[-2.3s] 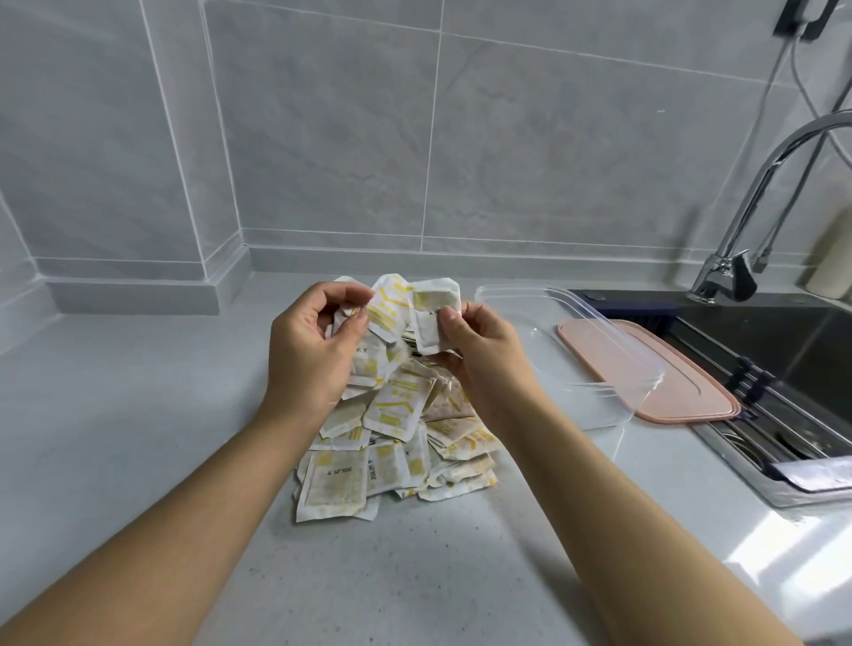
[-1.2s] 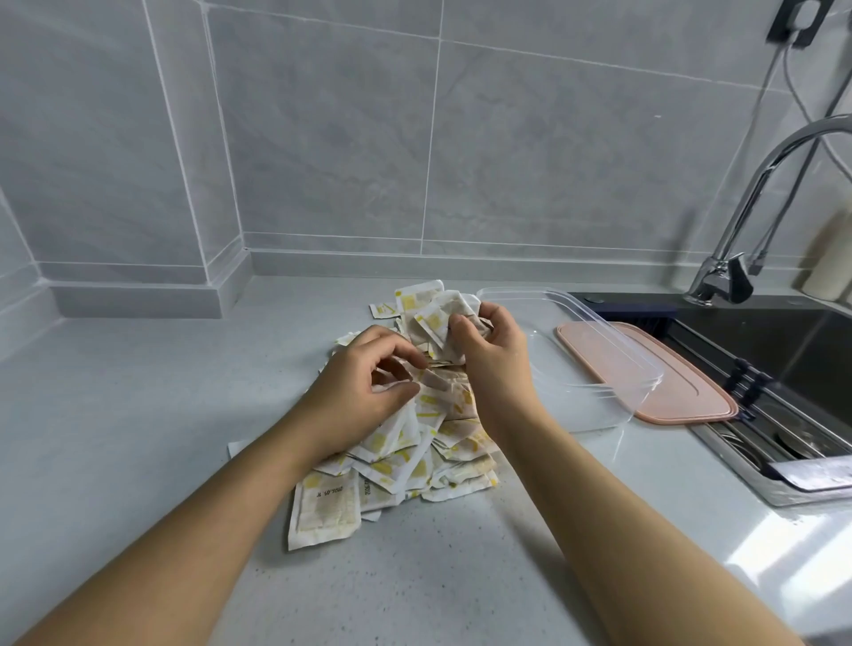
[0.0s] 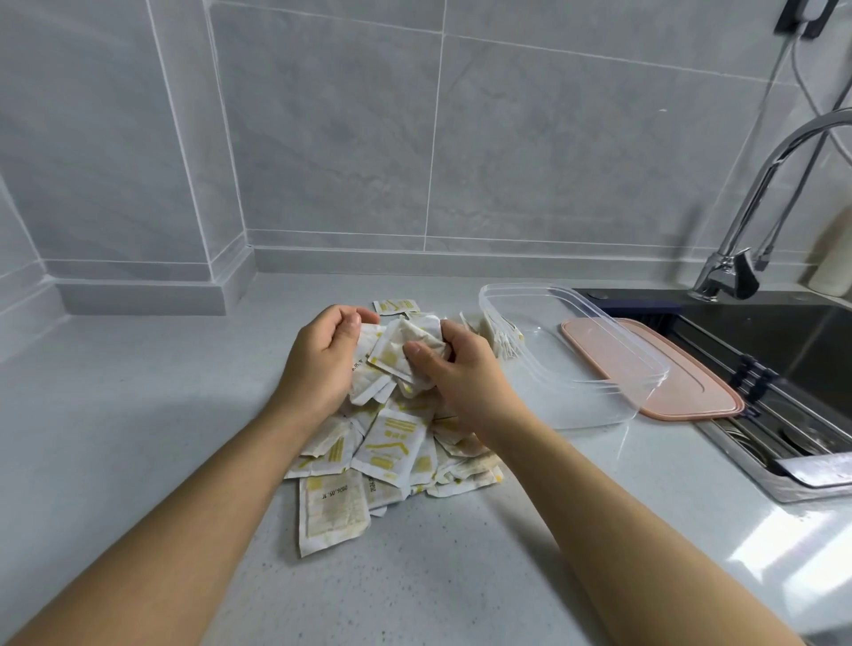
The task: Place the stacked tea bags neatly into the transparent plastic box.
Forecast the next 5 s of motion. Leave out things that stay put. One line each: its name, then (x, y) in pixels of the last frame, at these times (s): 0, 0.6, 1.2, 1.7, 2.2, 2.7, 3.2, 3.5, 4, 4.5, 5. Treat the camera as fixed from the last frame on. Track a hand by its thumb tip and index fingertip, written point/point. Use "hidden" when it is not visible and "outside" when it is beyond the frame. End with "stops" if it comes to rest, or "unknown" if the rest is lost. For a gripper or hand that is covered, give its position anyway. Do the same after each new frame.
stack of white and yellow tea bags: (395, 349) (397, 338) (399, 342) (409, 343) (398, 351) (404, 345) (404, 360) (408, 361) (405, 358) (403, 357) (420, 325)
left hand: (352, 311)/(379, 318) (385, 313)/(396, 315) (382, 324)/(396, 330) (400, 319)/(402, 353) (378, 324)/(383, 334) (395, 335)/(375, 372) (398, 356)/(402, 353) (398, 361)/(398, 352) (399, 355)/(401, 343) (397, 367)/(395, 351) (396, 369)/(396, 348)
right hand: (404, 341)/(417, 356) (422, 330)/(426, 330) (418, 330)/(422, 343) (458, 322)/(456, 335) (406, 348)/(422, 354) (407, 339)/(409, 342) (399, 370)/(421, 364) (406, 371)/(415, 350) (411, 362)/(411, 352) (408, 371)/(408, 366) (427, 336)/(422, 330)

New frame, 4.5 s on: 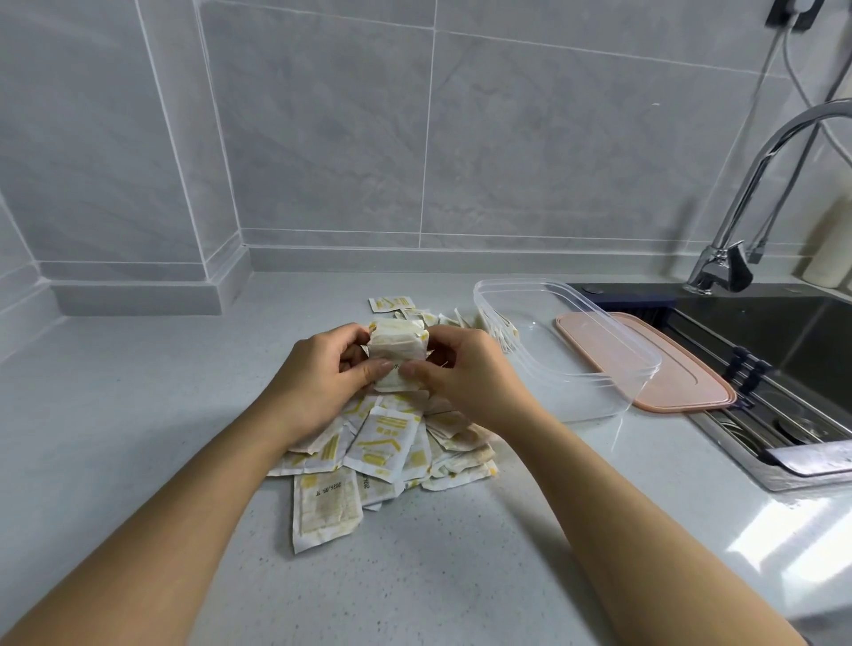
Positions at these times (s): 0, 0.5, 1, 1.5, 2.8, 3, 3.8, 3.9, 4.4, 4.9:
stack of white and yellow tea bags: (397, 353) (413, 320) (526, 288) (512, 315) (522, 332) stops
stack of white and yellow tea bags: hidden hidden hidden hidden hidden (384, 416) (381, 320) (383, 321) (386, 316) (392, 319)
left hand: (391, 363)/(389, 347) (390, 365)/(390, 344) (376, 366)/(386, 353) (374, 364)/(388, 352) (356, 510)/(358, 376) (384, 469)/(377, 364) (341, 320)/(347, 316) (345, 327)/(348, 312) (365, 313)/(361, 301) (376, 318)/(385, 313)
right hand: (403, 367)/(403, 362) (420, 332)/(416, 326) (541, 289)/(551, 293) (519, 306)/(536, 312) (439, 498)/(401, 368) (412, 455)/(386, 377) (433, 325)/(421, 327) (429, 327)/(419, 320) (421, 326)/(414, 320) (421, 324)/(420, 321)

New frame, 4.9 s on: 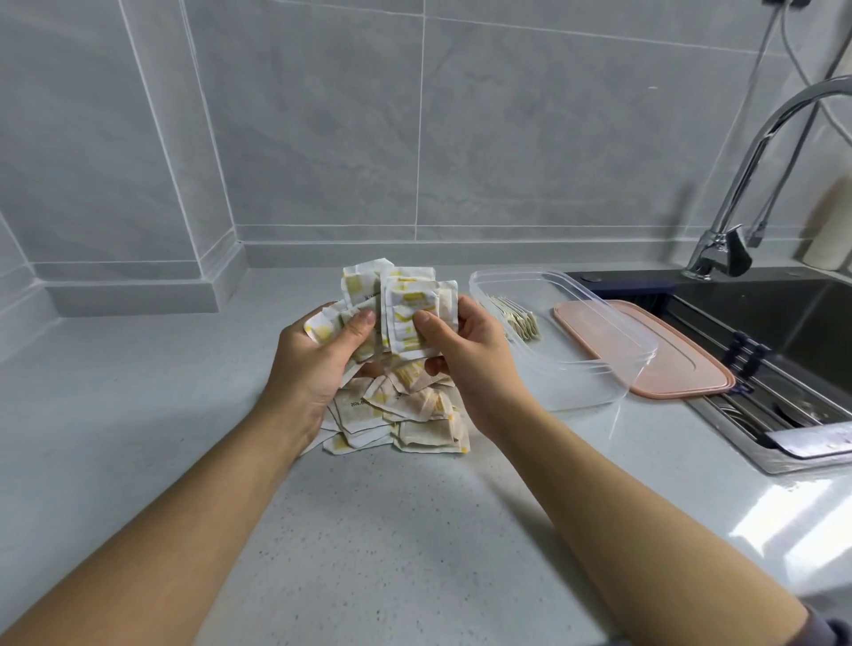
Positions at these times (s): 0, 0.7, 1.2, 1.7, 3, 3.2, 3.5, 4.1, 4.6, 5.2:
stack of white and yellow tea bags: (386, 312) (398, 306) (385, 321) (395, 330) (389, 339) (377, 335) (381, 327) (380, 338) (400, 331) (398, 354)
left hand: (370, 310)/(379, 305) (321, 319)/(322, 298) (344, 298)/(353, 297) (362, 312)/(381, 325) (387, 331)/(385, 315) (367, 325)/(366, 314) (367, 325)/(369, 310) (364, 323)/(368, 313) (371, 317)/(378, 319) (370, 346)/(376, 351)
right hand: (416, 316)/(415, 313) (429, 311)/(426, 304) (418, 322)/(413, 313) (420, 329)/(416, 322) (401, 336)/(416, 353) (422, 324)/(423, 355) (445, 316)/(437, 337) (395, 339)/(387, 346) (400, 331)/(399, 335) (394, 356)/(416, 355)

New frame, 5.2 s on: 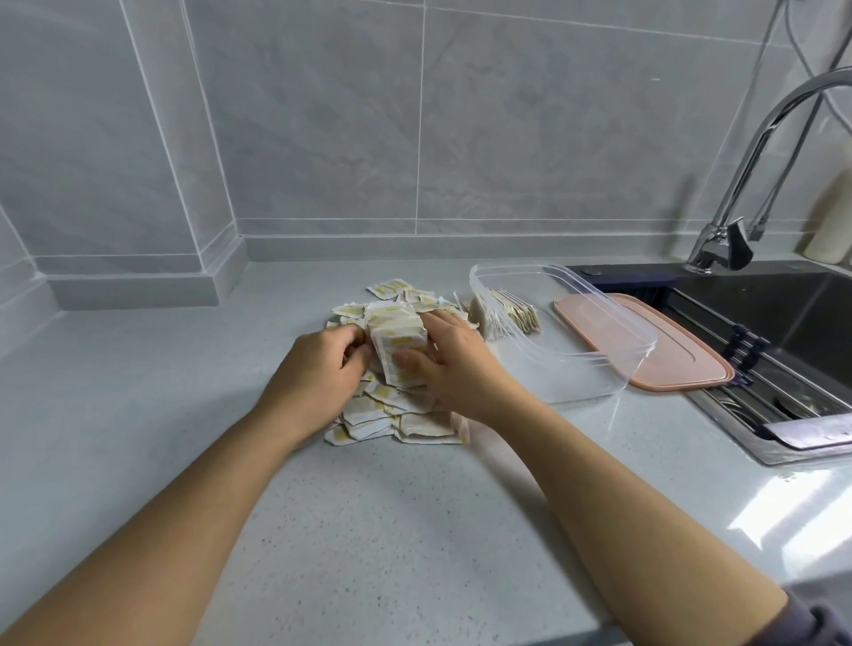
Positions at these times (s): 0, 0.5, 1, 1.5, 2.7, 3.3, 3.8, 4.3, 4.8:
stack of white and yellow tea bags: (398, 346) (399, 347) (402, 336) (398, 336) (530, 266) (529, 306) (541, 312) stops
stack of white and yellow tea bags: hidden hidden hidden hidden hidden hidden hidden (401, 324) (410, 304)
left hand: (370, 338)/(377, 344) (376, 351)/(367, 360) (377, 343)/(394, 325) (386, 335)/(393, 311) (361, 323)/(377, 340) (362, 324)/(381, 340) (353, 339)/(338, 326) (369, 357)/(339, 346) (336, 345)/(331, 313)
right hand: (395, 349)/(417, 348) (396, 353)/(403, 343) (401, 351)/(415, 345) (402, 349)/(406, 339) (551, 250)/(560, 267) (528, 285)/(540, 293) (424, 285)/(425, 266) (406, 321)/(402, 312) (428, 300)/(418, 277)

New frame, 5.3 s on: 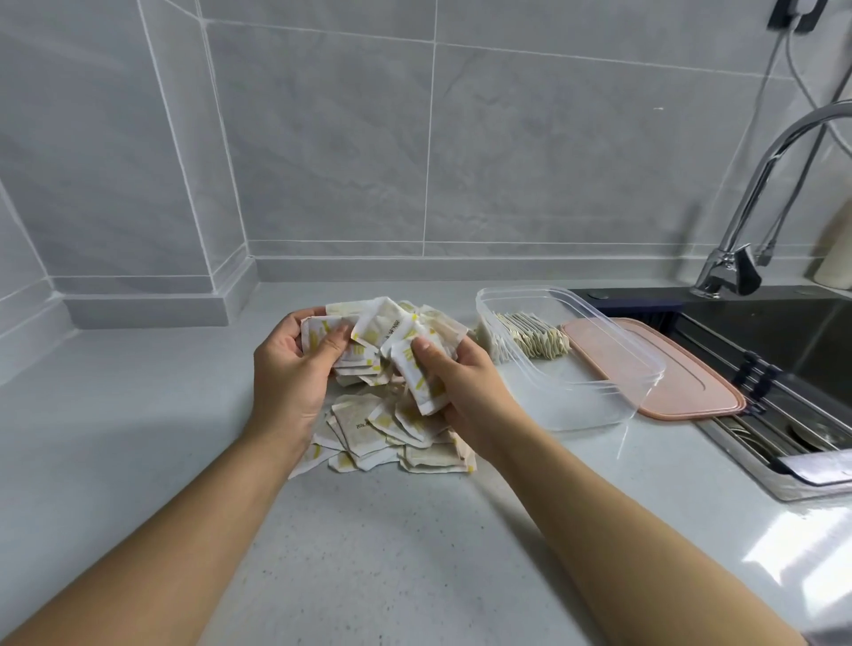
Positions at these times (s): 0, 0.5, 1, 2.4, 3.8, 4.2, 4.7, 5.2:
stack of white and yellow tea bags: (386, 344) (401, 330) (402, 340) (403, 349) (382, 353) (384, 372) (391, 369) (384, 356)
left hand: (351, 325)/(340, 311) (331, 325)/(334, 320) (366, 341)/(375, 331) (391, 346)/(400, 350) (369, 336)/(382, 347) (390, 354)/(396, 358) (409, 374)/(411, 357) (395, 353)/(390, 343)
right hand: (414, 343)/(403, 332) (440, 324)/(428, 321) (425, 334)/(416, 326) (420, 339)/(411, 331) (400, 352)/(416, 327) (398, 360)/(408, 330) (428, 329)/(449, 366) (408, 352)/(420, 355)

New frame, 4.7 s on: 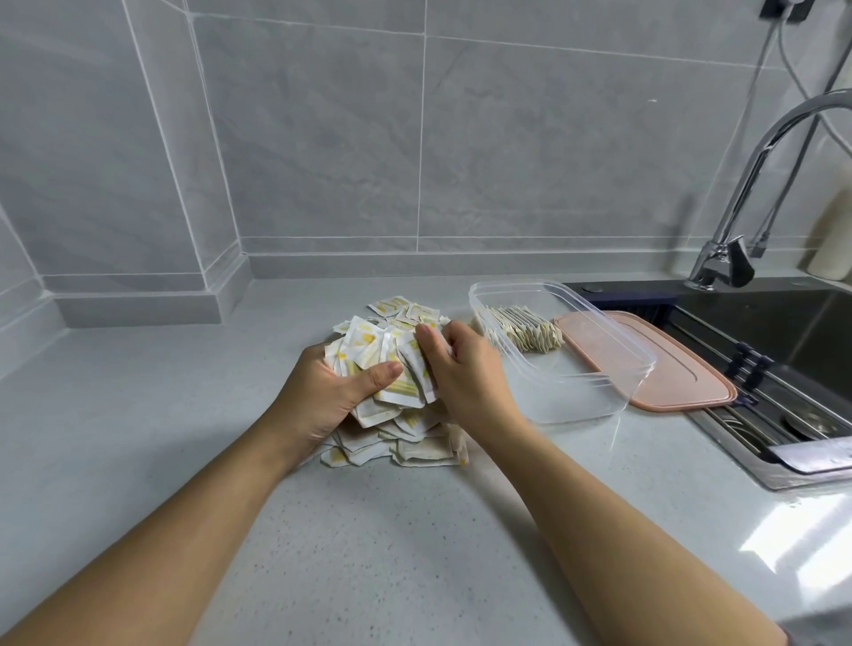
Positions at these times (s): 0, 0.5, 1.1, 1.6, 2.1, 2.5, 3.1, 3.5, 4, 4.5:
stack of white and yellow tea bags: (382, 364) (375, 351) (367, 359) (390, 336) (395, 357) (396, 356) (393, 361) stops
left hand: (400, 368)/(402, 351) (385, 348)/(381, 338) (338, 312)/(372, 326) (337, 297)/(379, 327) (393, 367)/(389, 362) (384, 363)/(379, 341) (383, 365)/(376, 365) (387, 361)/(385, 356) (388, 362)/(376, 341) (381, 363)/(385, 346)
right hand: (419, 324)/(441, 360) (399, 346)/(411, 349) (369, 361)/(382, 371) (386, 340)/(393, 335) (387, 367)/(413, 365) (393, 368)/(400, 363) (403, 363)/(419, 370) (399, 372)/(406, 345) (401, 375)/(402, 372) (391, 375)/(410, 374)

